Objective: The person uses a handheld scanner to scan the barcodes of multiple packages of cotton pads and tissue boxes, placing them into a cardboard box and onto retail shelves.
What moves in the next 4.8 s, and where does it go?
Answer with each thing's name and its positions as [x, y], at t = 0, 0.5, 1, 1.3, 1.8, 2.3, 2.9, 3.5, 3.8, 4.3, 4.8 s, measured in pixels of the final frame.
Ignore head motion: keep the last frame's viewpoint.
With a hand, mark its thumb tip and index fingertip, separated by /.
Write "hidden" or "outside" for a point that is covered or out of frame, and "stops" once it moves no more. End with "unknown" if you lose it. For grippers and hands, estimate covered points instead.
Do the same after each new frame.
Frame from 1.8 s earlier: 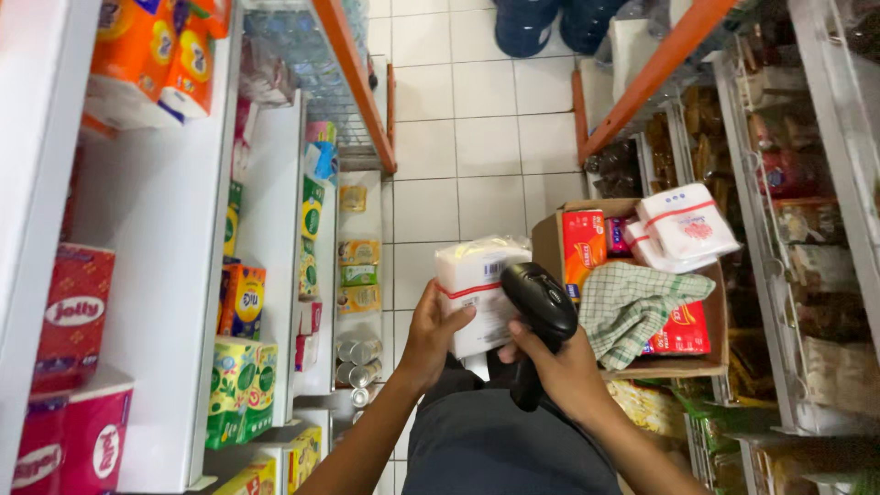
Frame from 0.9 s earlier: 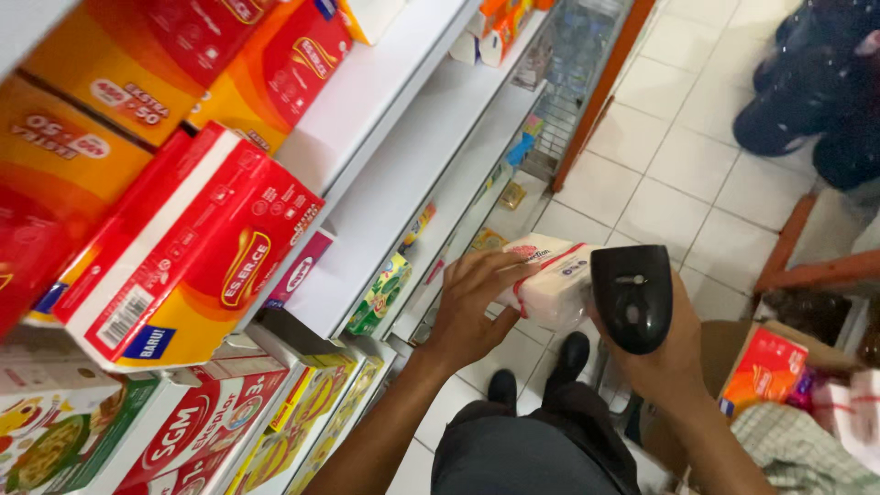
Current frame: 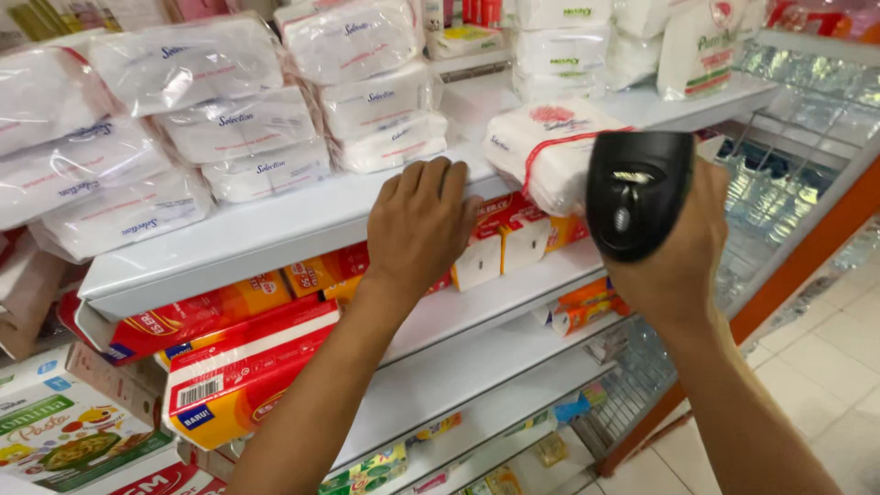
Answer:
black handheld barcode scanner: [635, 193] [520, 126] [514, 115] [521, 107] [534, 125] [741, 388] outside outside outside outside outside
white Selection cotton pad pack: [550, 151] [478, 126] [471, 113] [474, 114] [482, 103] stops
left hand: [481, 201]/[465, 167] [482, 191]/[458, 179] [485, 188]/[459, 177] [482, 190]/[461, 179] [488, 189]/[470, 171] [671, 380]/[681, 361] outside outside outside outside outside
right hand: [593, 206]/[635, 170] [516, 157]/[528, 121] [518, 152]/[527, 106] [514, 147]/[521, 113] [517, 164]/[525, 96] [684, 387]/[702, 356] outside outside outside outside outside

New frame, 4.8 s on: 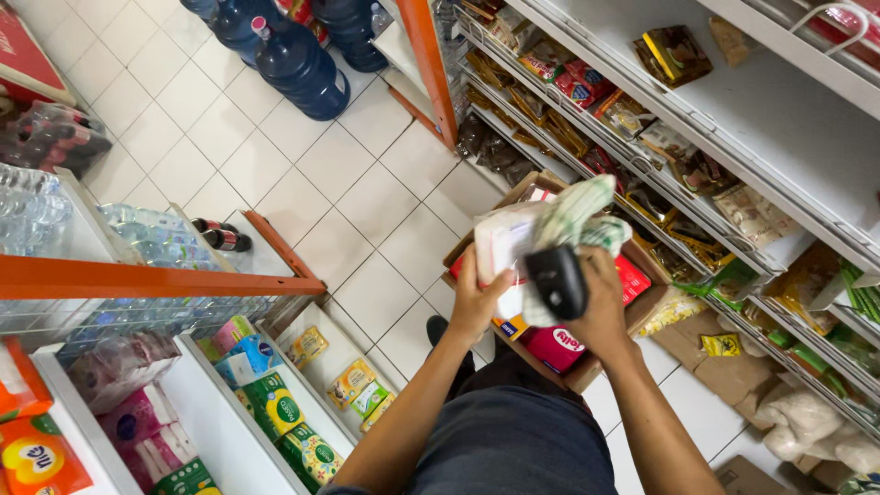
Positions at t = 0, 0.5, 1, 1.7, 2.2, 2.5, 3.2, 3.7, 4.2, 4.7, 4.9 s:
black handheld barcode scanner: [557, 281] [590, 297] [601, 313] [558, 320] [449, 264] [316, 287] outside hidden hidden hidden outside
white Selection cotton pad pack: [506, 247] [524, 300] [500, 273] [486, 263] [387, 274] [225, 360] outside hidden hidden hidden hidden
green checkered cloth: [577, 220] [596, 251] [610, 291] [588, 267] stops
left hand: [512, 276]/[497, 240] [527, 308]/[526, 272] [476, 281]/[491, 263] [491, 288]/[469, 262] [344, 336]/[302, 308] [212, 430]/[161, 404] outside unknown
right hand: [555, 297]/[565, 256] [591, 319]/[594, 278] [596, 334]/[602, 304] [538, 342]/[544, 328] [425, 305]/[422, 264] [305, 328]/[300, 294] outside unknown

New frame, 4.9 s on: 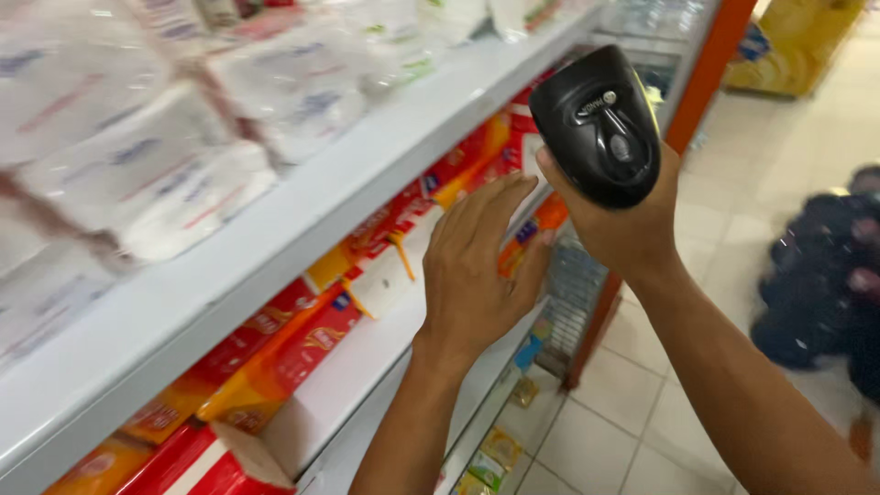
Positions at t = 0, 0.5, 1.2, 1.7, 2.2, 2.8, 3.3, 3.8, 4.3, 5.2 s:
black handheld barcode scanner: [597, 128] outside outside outside outside outside outside outside outside outside
left hand: [545, 234]/[527, 181] outside outside outside outside outside outside outside outside outside
right hand: [544, 163]/[569, 134] outside outside outside outside outside outside outside outside outside

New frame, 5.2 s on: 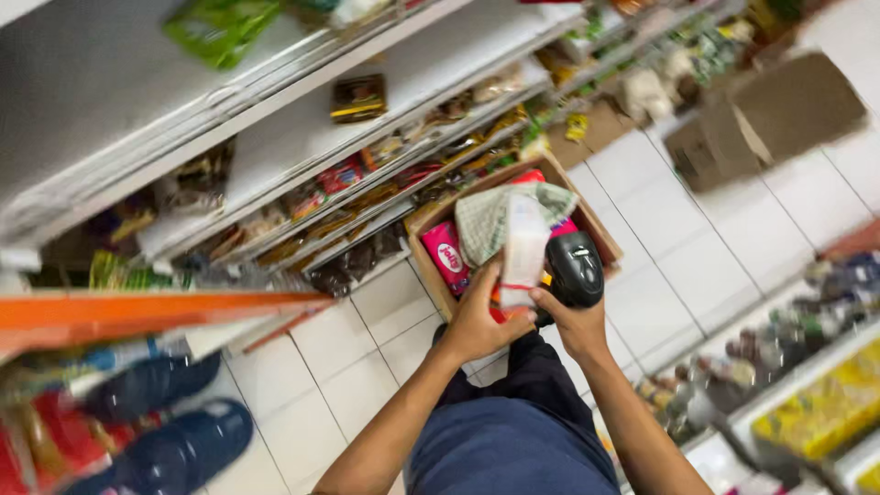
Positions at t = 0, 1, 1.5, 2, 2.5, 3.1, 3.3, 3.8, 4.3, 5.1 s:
black handheld barcode scanner: [573, 269] outside hidden hidden hidden outside outside [581, 350] [535, 316] [593, 282]
white Selection cotton pad pack: [523, 250] outside hidden hidden hidden hidden hidden hidden hidden hidden
open cardboard box of goods: [512, 237] [512, 237] [512, 237] [512, 237] [512, 237] [512, 237] [512, 237] [512, 237] [517, 256] [565, 234]
left hand: [531, 318]/[503, 254] outside unknown
right hand: [537, 293]/[552, 261] outside unknown

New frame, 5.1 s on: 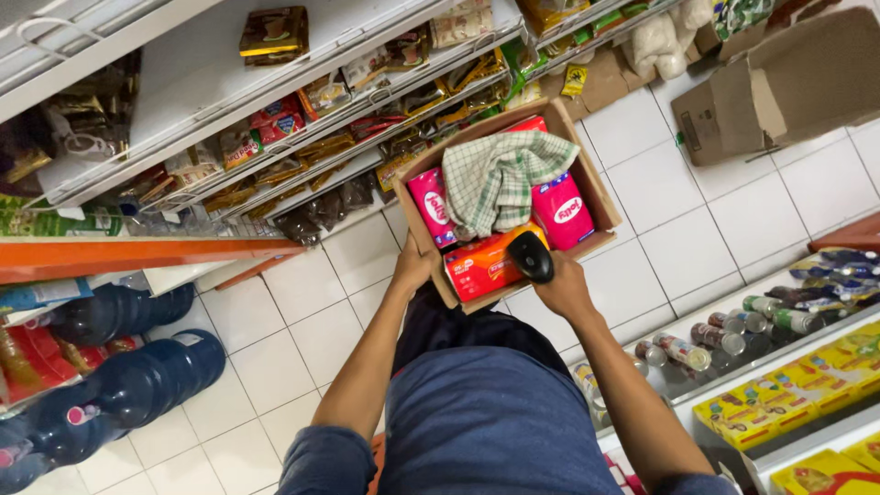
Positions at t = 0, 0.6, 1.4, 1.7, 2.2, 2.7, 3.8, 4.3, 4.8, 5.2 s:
black handheld barcode scanner: [531, 257] [566, 247] [633, 238] [611, 257] [522, 278] [554, 265] [512, 258] [511, 239] [581, 285] [630, 403]
green checkered cloth: [503, 179] [517, 170] [575, 246] [553, 263] [536, 216] [525, 299] [495, 257] [529, 215] stops
red and orange ES.ER.CE tissue pack: [488, 265] [488, 265] [501, 251] [498, 253] [510, 204] [482, 220] [446, 190] [456, 225] [518, 249] [581, 346]
left hand: [434, 251]/[424, 223] [494, 213]/[493, 195] [502, 276]/[479, 229] [505, 268]/[486, 236] [498, 231]/[494, 212] [434, 228]/[456, 215] [409, 162]/[458, 172] [442, 203]/[456, 197] [516, 249]/[525, 221] [572, 321]/[616, 263]
right hand: [531, 271]/[540, 264] [546, 261]/[551, 257] [597, 246]/[614, 227] [577, 263]/[597, 246] [515, 287]/[535, 252] [531, 285]/[536, 260] [484, 262]/[509, 244] [500, 265]/[507, 240] [541, 283]/[553, 274] [583, 377]/[618, 371]

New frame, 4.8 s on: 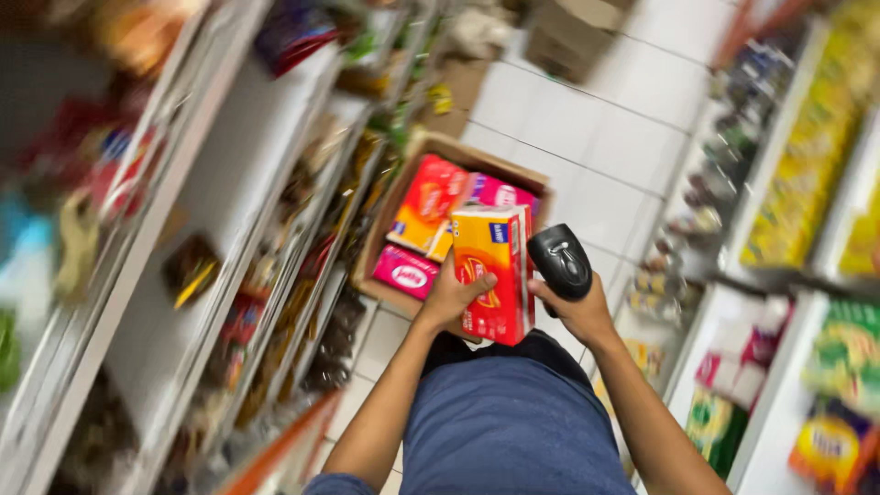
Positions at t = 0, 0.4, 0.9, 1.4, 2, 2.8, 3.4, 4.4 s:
black handheld barcode scanner: [560, 261] [674, 317] [764, 475] outside outside outside outside [496, 272]
red and orange ES.ER.CE tissue pack: [492, 272] [601, 305] [718, 343] outside outside outside hidden hidden
left hand: [491, 274]/[481, 245] [577, 293]/[571, 221] [701, 321]/[698, 265] outside outside outside outside [469, 283]/[461, 260]
right hand: [530, 284]/[533, 269] [622, 327]/[644, 299] [738, 441]/[750, 442] outside outside outside [879, 374]/outside [478, 278]/[479, 283]

